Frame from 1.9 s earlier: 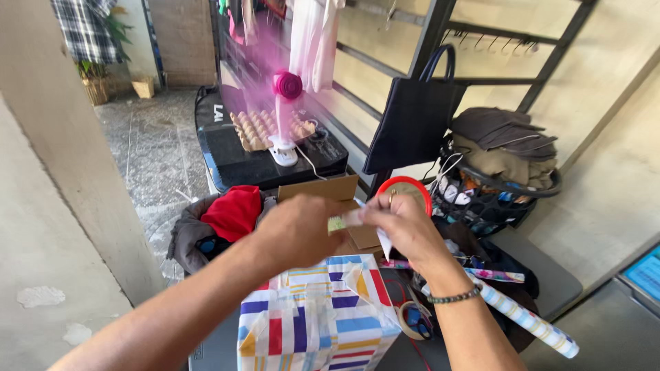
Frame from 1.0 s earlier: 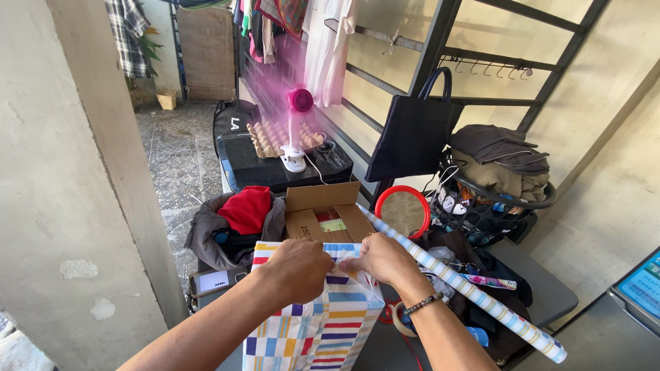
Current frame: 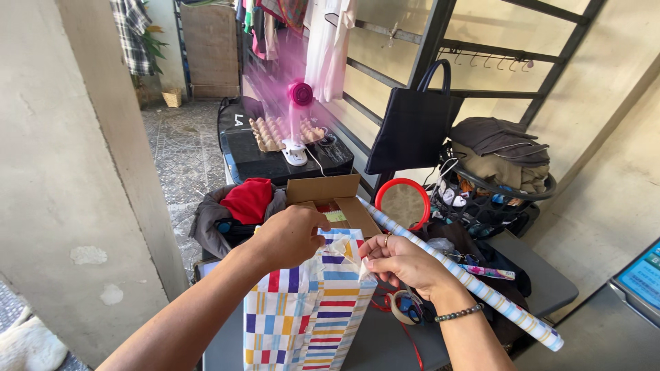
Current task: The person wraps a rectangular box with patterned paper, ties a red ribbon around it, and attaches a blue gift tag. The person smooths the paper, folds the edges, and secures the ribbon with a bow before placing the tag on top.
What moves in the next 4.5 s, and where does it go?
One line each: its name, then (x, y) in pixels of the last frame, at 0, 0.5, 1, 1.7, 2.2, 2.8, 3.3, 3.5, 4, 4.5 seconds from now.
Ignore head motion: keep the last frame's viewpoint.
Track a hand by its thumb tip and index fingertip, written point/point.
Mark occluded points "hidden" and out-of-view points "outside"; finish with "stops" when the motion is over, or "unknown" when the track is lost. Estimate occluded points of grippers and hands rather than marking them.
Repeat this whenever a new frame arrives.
box wrapped in colorful patterned paper: (307, 301) (307, 301) (310, 312) (310, 311) (299, 314) (306, 314) (303, 319) (304, 318) (319, 325) (328, 308)
strip of clear tape: (349, 255) (347, 256) (358, 269) (354, 269) (322, 287) (313, 303) (310, 303) (311, 304) hidden hidden
left hand: (321, 241)/(326, 230) (313, 247)/(311, 244) (335, 286)/(362, 274) (337, 271)/(352, 241) (315, 290)/(323, 249) (294, 307)/(319, 266) (311, 306)/(317, 266) (316, 303)/(320, 266) (322, 302)/(342, 226) (315, 243)/(293, 213)
right hand: (367, 264)/(362, 257) (369, 256)/(370, 260) (367, 269)/(369, 271) (366, 255)/(373, 245) (321, 288)/(320, 285) (319, 304)/(323, 298) (314, 304)/(339, 306) (317, 314)/(346, 308) (317, 318)/(372, 287) (342, 261)/(379, 224)

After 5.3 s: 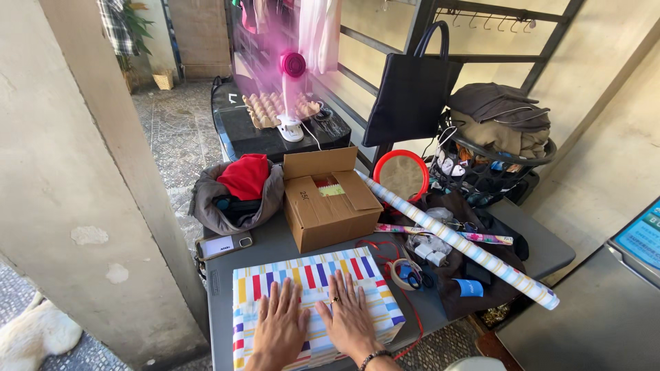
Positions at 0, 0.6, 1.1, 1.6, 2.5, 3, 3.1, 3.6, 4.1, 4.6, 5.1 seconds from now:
red ribbon: (392, 274) (392, 274) (392, 274) (392, 274) (392, 274) (392, 274) (392, 274) (392, 274) (392, 274) (392, 274) (381, 247)
left hand: (306, 309)/(294, 283) (266, 210)/(268, 216) (273, 206)/(299, 202) (292, 211)/(310, 211) (304, 306)/(292, 283) (299, 303)/(289, 282) (299, 304)/(288, 282) (313, 296)/(300, 273) (380, 270)/(373, 249) (385, 262)/(380, 247) (376, 271)/(378, 252)
right hand: (318, 302)/(334, 273) (262, 281)/(275, 248) (257, 252)/(259, 229) (280, 229)/(297, 209) (323, 305)/(335, 279) (319, 304)/(331, 279) (319, 304)/(332, 279) (330, 294)/(342, 271) (392, 276)/(399, 256) (402, 267)/(407, 242) (404, 268)/(408, 243)

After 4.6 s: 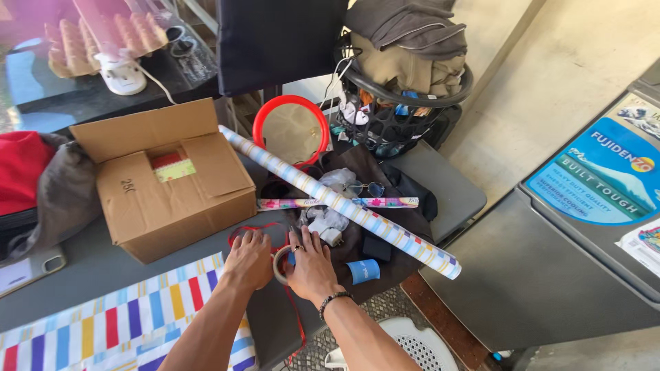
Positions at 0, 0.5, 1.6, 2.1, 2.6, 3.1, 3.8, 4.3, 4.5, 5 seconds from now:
red ribbon: (283, 258) (272, 233) (155, 264) outside outside outside (80, 342) (94, 321) (93, 346) (87, 338)
left hand: (271, 255)/(266, 236) (267, 263)/(272, 237) (38, 174)/(59, 189) outside outside outside (108, 315)/(131, 310) (52, 317)/(75, 313) (40, 300)/(71, 299) (53, 293)/(75, 300)
right hand: (287, 263)/(295, 229) (294, 260)/(301, 226) (58, 145)/(68, 167) outside outside outside (14, 182)/(7, 196) (148, 165)/(150, 159) (123, 254)/(131, 224) (91, 239)/(97, 261)

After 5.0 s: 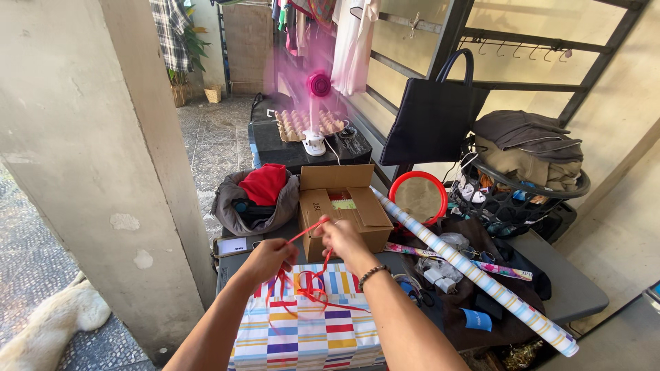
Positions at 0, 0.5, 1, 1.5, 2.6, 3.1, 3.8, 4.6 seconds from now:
red ribbon: (305, 278) (301, 284) (299, 283) (304, 276) (308, 272) (311, 271) (310, 269) (305, 258)
left hand: (293, 247)/(297, 257) (303, 268)/(299, 250) (305, 268)/(301, 246) (299, 251)/(295, 239) (304, 242)/(300, 237) (301, 238)/(299, 240) (303, 234)/(305, 238) (284, 209)/(286, 210)
right hand: (323, 222)/(318, 236) (307, 248)/(301, 241) (302, 260)/(299, 256) (309, 250)/(307, 248) (312, 245)/(312, 246) (314, 245)/(313, 245) (314, 236)/(312, 235) (323, 234)/(313, 232)

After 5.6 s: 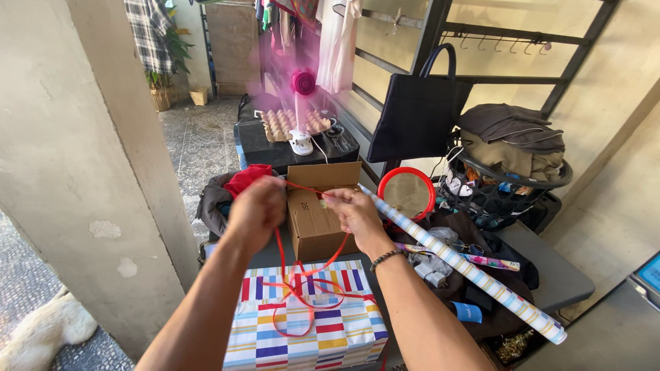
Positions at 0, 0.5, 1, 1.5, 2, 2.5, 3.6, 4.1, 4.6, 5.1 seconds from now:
red ribbon: (304, 278) (314, 285) (293, 270) (298, 296) (298, 295) (292, 297) (302, 272) (302, 308) (297, 292) (297, 295)
left hand: (267, 186)/(275, 190) (318, 224)/(317, 234) (263, 221)/(247, 219) (231, 164)/(246, 160) (318, 263)/(326, 235) (313, 210)/(316, 224) (280, 294)/(279, 292) (273, 287)/(269, 295) (242, 298)/(235, 305) (242, 299)/(231, 304)
right hand: (332, 199)/(329, 200) (312, 200)/(309, 200) (329, 209)/(324, 206) (339, 208)/(336, 214) (324, 215)/(327, 214) (322, 217)/(319, 215) (343, 244)/(344, 247) (328, 261)/(329, 261) (353, 282)/(354, 285) (352, 290)/(361, 292)

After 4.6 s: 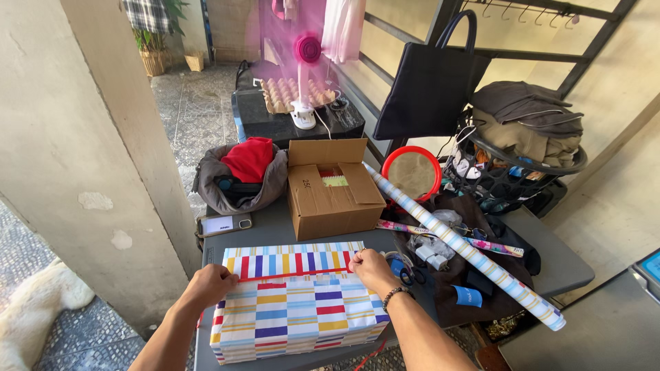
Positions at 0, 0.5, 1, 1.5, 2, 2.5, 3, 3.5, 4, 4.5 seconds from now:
box wrapped in colorful patterned paper: (299, 300) (299, 300) (299, 300) (299, 300) (295, 295) (298, 299) (297, 295) (294, 281) (294, 294) (289, 304)
red ribbon: (294, 274) (295, 278) (296, 279) (297, 282) (294, 283) (295, 289) (295, 287) (295, 296) (324, 333) (335, 346)
left hand: (237, 278)/(230, 286) (237, 280)/(226, 285) (231, 284)/(215, 288) (223, 282)/(219, 288) (210, 285)/(216, 292) (211, 298)/(219, 309) (220, 296)/(227, 306) (205, 256)/(211, 262) (212, 271)/(219, 266) (218, 296)/(228, 297)
right hand: (352, 266)/(354, 269) (351, 274)/(360, 276) (365, 277)/(367, 280) (373, 276)/(374, 280) (381, 279)/(379, 280) (376, 286)/(372, 287) (376, 282)/(371, 285) (375, 261)/(367, 260) (387, 273)/(375, 268) (374, 260)/(362, 265)

